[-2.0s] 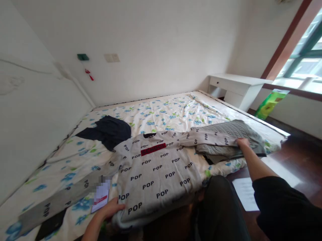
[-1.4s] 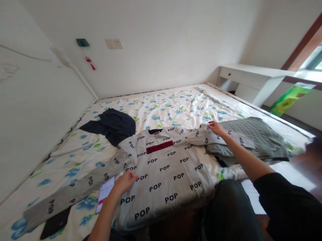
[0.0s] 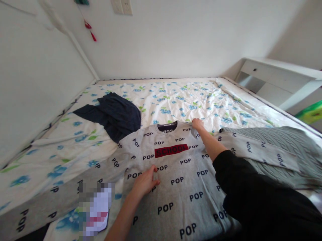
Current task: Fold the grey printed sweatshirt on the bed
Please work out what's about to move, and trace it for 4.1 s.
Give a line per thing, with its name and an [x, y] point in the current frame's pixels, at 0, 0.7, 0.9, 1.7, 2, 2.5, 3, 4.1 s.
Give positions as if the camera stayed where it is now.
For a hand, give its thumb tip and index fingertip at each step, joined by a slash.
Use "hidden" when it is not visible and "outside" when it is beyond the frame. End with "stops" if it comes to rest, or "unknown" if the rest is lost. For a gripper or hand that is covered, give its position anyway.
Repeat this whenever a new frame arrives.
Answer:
grey POP-print sweatshirt: [174, 173] [169, 173] [170, 174] [175, 176] [175, 175] [177, 176] [177, 178] [177, 183]
left hand: [157, 182]/[156, 173] [157, 184]/[157, 174] [157, 183]/[157, 173] [159, 179]/[158, 171] [158, 178]/[158, 169] [157, 178]/[157, 170] [159, 180]/[157, 175] [164, 213]/[163, 212]
right hand: [192, 123]/[190, 121] [154, 128]/[154, 126] [150, 134]/[150, 126] [191, 150]/[190, 141] [210, 163]/[210, 158] [230, 177]/[229, 177] [228, 185]/[226, 181] [210, 193]/[207, 189]

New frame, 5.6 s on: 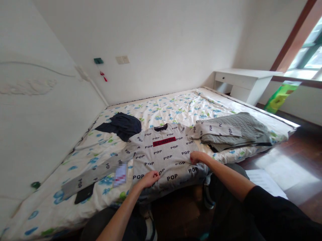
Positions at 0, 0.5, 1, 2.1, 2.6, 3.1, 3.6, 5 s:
left hand: [161, 178]/[158, 179] [161, 175]/[156, 175] [158, 174]/[156, 174] [140, 159]/[142, 158] [143, 159]/[145, 157] [144, 162]/[145, 161] [146, 154]/[144, 153] [151, 163]/[152, 153]

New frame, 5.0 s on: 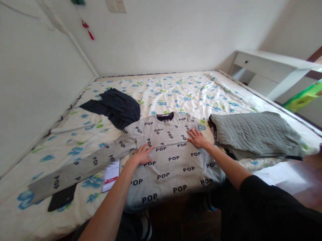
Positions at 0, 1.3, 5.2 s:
left hand: [150, 161]/[152, 147] [97, 130]/[86, 121] [140, 122]/[135, 124]
right hand: [187, 138]/[187, 131] [191, 139]/[188, 135] [197, 138]/[195, 134]

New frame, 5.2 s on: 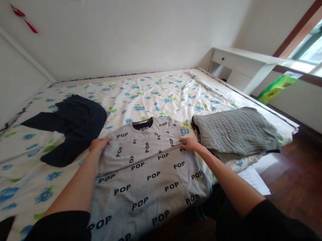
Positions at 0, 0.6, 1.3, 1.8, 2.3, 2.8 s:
left hand: [112, 137]/[106, 140] [111, 134]/[106, 130] [118, 173]/[110, 164] [129, 172]/[127, 155] [128, 183]/[124, 165] [127, 185]/[124, 167]
right hand: [182, 146]/[179, 141] [180, 147]/[178, 141] [180, 149]/[179, 143] [175, 155]/[173, 143] [169, 135]/[172, 131] [169, 129]/[174, 123]

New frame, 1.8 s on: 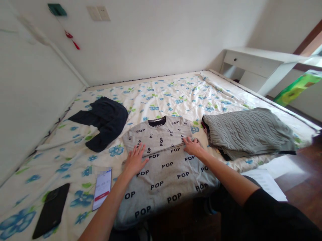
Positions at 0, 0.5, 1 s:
left hand: [147, 159]/[145, 146] [145, 169]/[141, 155] [145, 170]/[142, 156]
right hand: [185, 148]/[184, 138] [180, 131]/[183, 128] [180, 126]/[185, 121]

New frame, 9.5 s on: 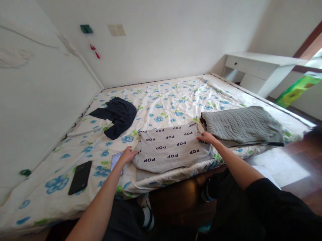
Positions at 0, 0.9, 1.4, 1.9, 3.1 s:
left hand: [142, 149]/[135, 146] [144, 145]/[141, 143] [143, 145]/[138, 144] [141, 147]/[138, 141] [149, 139]/[147, 134]
right hand: [197, 138]/[201, 139] [195, 131]/[197, 131] [195, 135]/[198, 131] [198, 136]/[199, 131] [168, 138]/[168, 132]

